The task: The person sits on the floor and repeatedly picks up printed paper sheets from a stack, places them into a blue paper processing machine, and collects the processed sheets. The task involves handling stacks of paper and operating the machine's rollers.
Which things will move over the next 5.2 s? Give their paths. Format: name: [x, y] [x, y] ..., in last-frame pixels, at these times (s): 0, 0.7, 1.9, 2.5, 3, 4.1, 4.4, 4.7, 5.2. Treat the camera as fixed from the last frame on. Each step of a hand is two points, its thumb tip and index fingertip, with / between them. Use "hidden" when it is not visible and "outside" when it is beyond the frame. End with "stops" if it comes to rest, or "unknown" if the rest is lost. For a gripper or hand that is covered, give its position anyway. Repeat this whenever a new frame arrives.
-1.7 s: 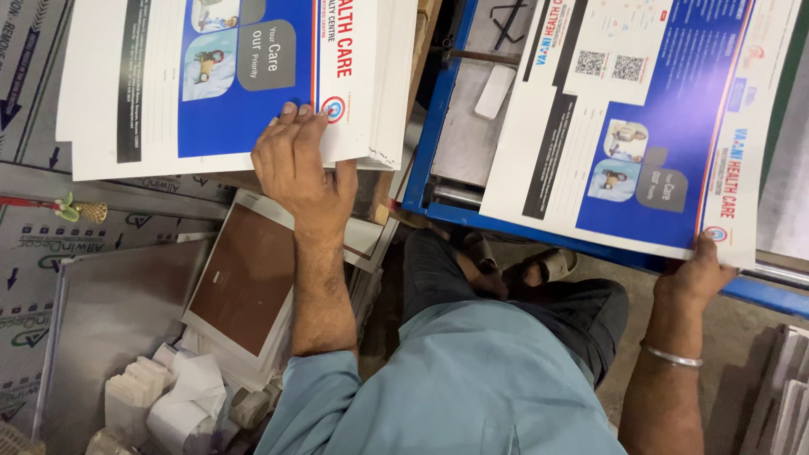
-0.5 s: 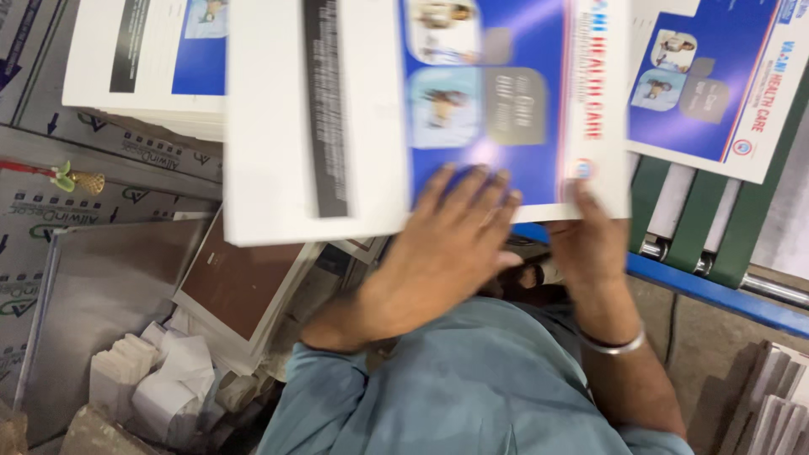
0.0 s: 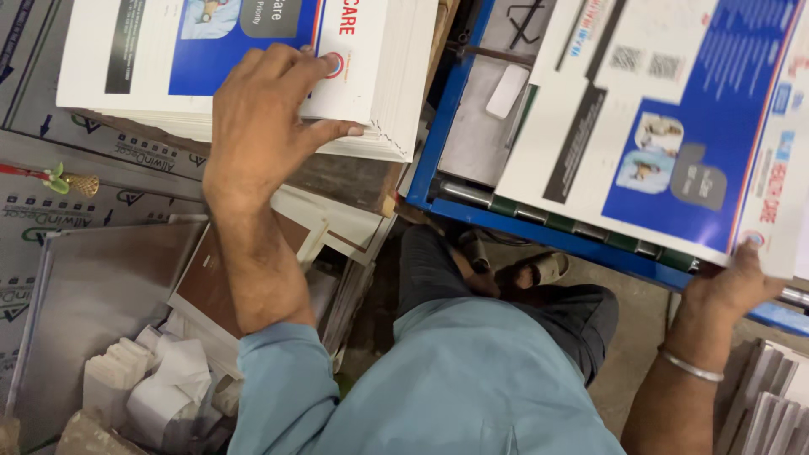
printed health care sheet: [670, 107] [649, 129] [651, 100] [683, 71] [683, 71] hidden hidden hidden hidden
printed health care sheet: [225, 51] [234, 56] [232, 62] [226, 60] [412, 97] [645, 141] [631, 168] [638, 157] [647, 104]
printed health care sheet: hidden hidden hidden hidden [146, 48] [237, 47] stops
left hand: [352, 132]/[327, 60] [334, 143]/[324, 92] [334, 125]/[311, 108] [286, 154]/[292, 106] [534, 258]/[540, 186] [338, 143]/[326, 89] [335, 155]/[326, 100] [326, 113]/[316, 94] [353, 115]/[325, 94]
right hand: [752, 236]/[772, 223] [710, 275]/[728, 259] [713, 238]/[711, 229] [666, 247]/[661, 237] [570, 193]/[560, 168] [707, 272]/[727, 258] [683, 301]/[698, 286] [694, 287]/[706, 272] [713, 227]/[724, 214]

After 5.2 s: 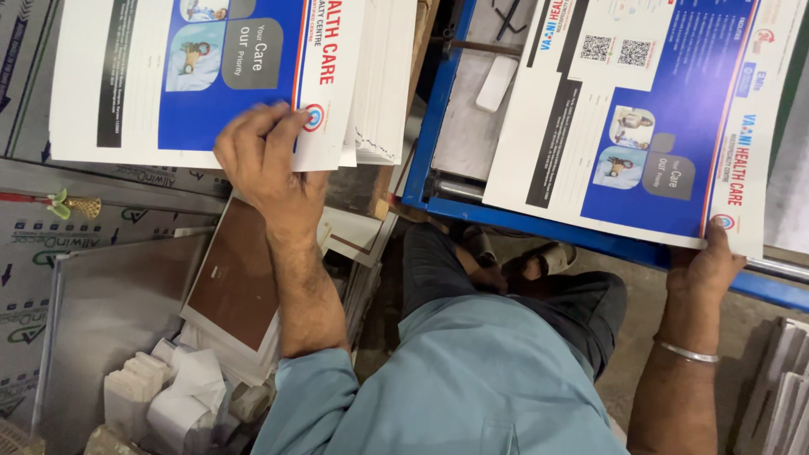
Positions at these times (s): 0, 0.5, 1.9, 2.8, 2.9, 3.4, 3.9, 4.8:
printed health care sheet: [205, 73] [203, 79] [648, 111] [629, 168] [631, 157] [636, 102] [639, 85] [686, 50]
printed health care sheet: hidden hidden [201, 79] [218, 80] [216, 82] [210, 86] [203, 91] [398, 97]
left hand: [331, 134]/[302, 113] [291, 153]/[284, 105] [331, 156]/[309, 112] [315, 147]/[307, 123] [318, 149]/[307, 124] [320, 145]/[305, 123] [326, 147]/[306, 120] [526, 271]/[523, 197]
right hand: [715, 219]/[726, 205] [696, 250]/[688, 243] [731, 244]/[748, 226] [691, 299]/[702, 285] [696, 287]/[709, 270] [705, 238]/[698, 226] [702, 210]/[686, 207] [554, 189]/[553, 155]

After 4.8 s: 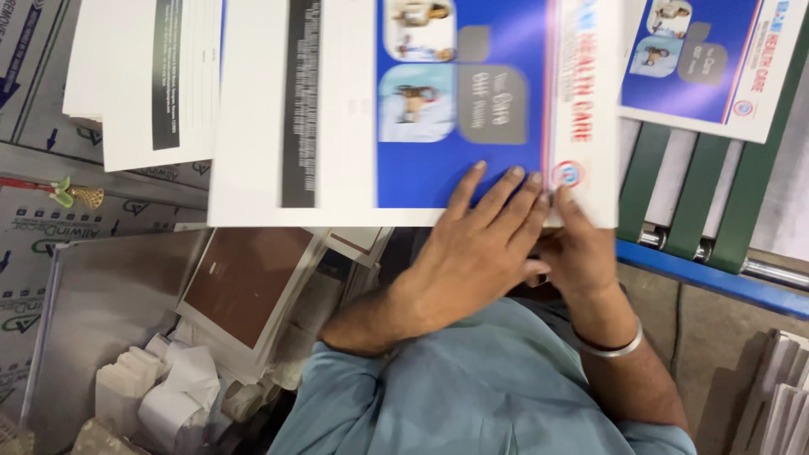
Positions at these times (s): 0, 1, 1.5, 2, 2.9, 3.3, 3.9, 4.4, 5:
printed health care sheet: [417, 95] [631, 149] [630, 144] [641, 108] [716, 112] hidden hidden hidden hidden
printed health care sheet: [162, 76] [248, 69] [265, 69] [262, 68] [458, 113] [646, 101] [649, 114] [635, 136] [631, 128]
printed health care sheet: hidden hidden hidden hidden [162, 78] [207, 75] [204, 73] [220, 66] [217, 65]
left hand: [540, 270]/[541, 196] [347, 131]/[323, 98] [344, 143]/[321, 115] [341, 138]/[328, 110] [537, 262]/[529, 190] [361, 128]/[322, 64] [302, 117]/[293, 78] [323, 113]/[309, 79] [325, 116]/[310, 82]
right hand: [567, 191]/[565, 157] [704, 273]/[722, 258] [698, 280]/[718, 263] [715, 234]/[721, 220] [608, 182]/[613, 155] [730, 224]/[755, 210] [714, 249]/[732, 230] [691, 280]/[710, 264] [690, 267]/[705, 250]

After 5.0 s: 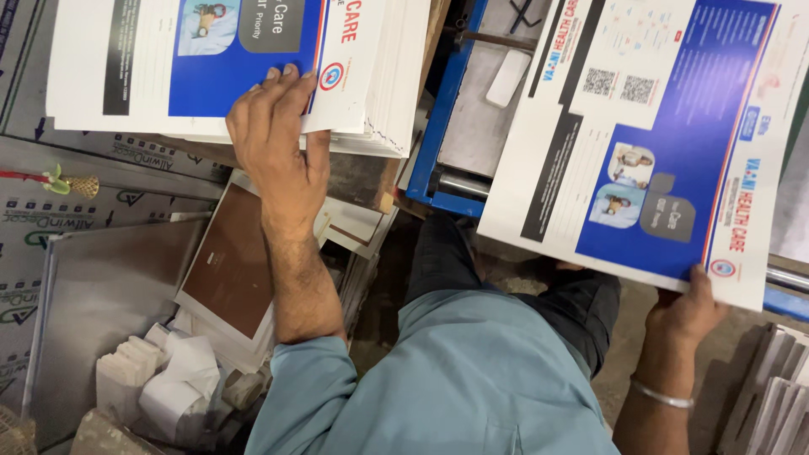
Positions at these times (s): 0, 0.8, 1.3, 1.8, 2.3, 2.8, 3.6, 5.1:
printed health care sheet: [645, 129] [678, 75] [678, 75] [678, 75] [678, 75] hidden hidden hidden
printed health care sheet: [212, 61] [210, 60] [207, 55] [206, 54] [362, 78] [641, 74] [656, 101] [753, 32]
printed health care sheet: hidden hidden hidden hidden [91, 43] [208, 42] [226, 31] [338, 64]
left hand: [325, 114]/[309, 78] [326, 121]/[308, 81] [318, 122]/[302, 81] [315, 116]/[296, 78] [437, 175]/[447, 120] [353, 129]/[315, 68] [320, 124]/[316, 94] [443, 179]/[444, 118]
right hand: [698, 268]/[714, 250] [637, 239]/[625, 227] outside/[512, 448] [487, 454]/[468, 431] [515, 206]/[502, 184] [714, 180]/[741, 158] [705, 240]/[723, 224] [563, 220]/[547, 174]

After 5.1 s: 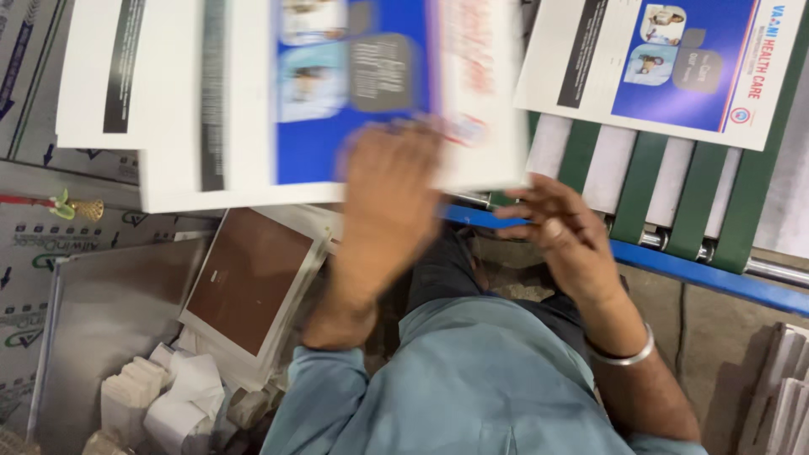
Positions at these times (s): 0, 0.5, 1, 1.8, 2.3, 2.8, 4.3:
printed health care sheet: [331, 88] [596, 91] [651, 106] [633, 140] [642, 93] [647, 82] hidden
printed health care sheet: [101, 70] [101, 70] [228, 77] [230, 71] [225, 74] [222, 81] [640, 120]
left hand: [434, 192]/[432, 135] [378, 165]/[347, 108] [336, 152]/[322, 111] [344, 138]/[322, 118] [345, 138]/[321, 119] [284, 151]/[288, 102] [313, 125]/[302, 112]
right hand: [552, 228]/[535, 184] [706, 181]/[724, 161] [739, 240]/[749, 221] [710, 270]/[726, 254] [722, 203]/[719, 194] [676, 227]/[666, 219] [722, 266]/[740, 252]

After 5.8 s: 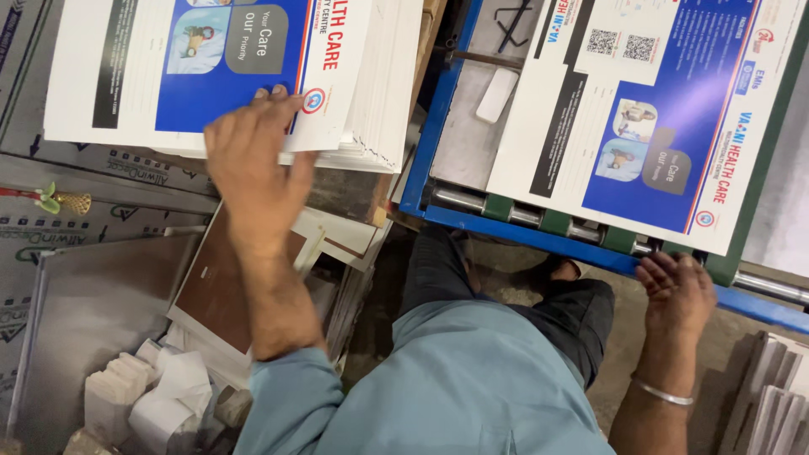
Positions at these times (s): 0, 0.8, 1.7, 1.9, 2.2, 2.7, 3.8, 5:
printed health care sheet: [205, 66] [498, 100] [634, 137] [631, 156] [626, 183] [631, 149] [648, 86] hidden
printed health care sheet: hidden [178, 59] [190, 59] [198, 59] [203, 53] [202, 57] [351, 94] [628, 128]
printed health care sheet: hidden hidden hidden hidden hidden hidden [94, 72] [192, 66]
left hand: [312, 137]/[294, 101] [463, 237]/[453, 177] [280, 112]/[281, 73] [310, 116]/[292, 87] [316, 121]/[293, 91] [317, 122]/[294, 92] [467, 212]/[470, 157] [319, 123]/[303, 91]
right hand: [692, 257]/[682, 250] [637, 182]/[643, 152] [706, 265]/[728, 250] [690, 289]/[710, 274] [680, 311]/[694, 297] [690, 270]/[707, 253] [539, 232]/[527, 191] [696, 263]/[720, 246]

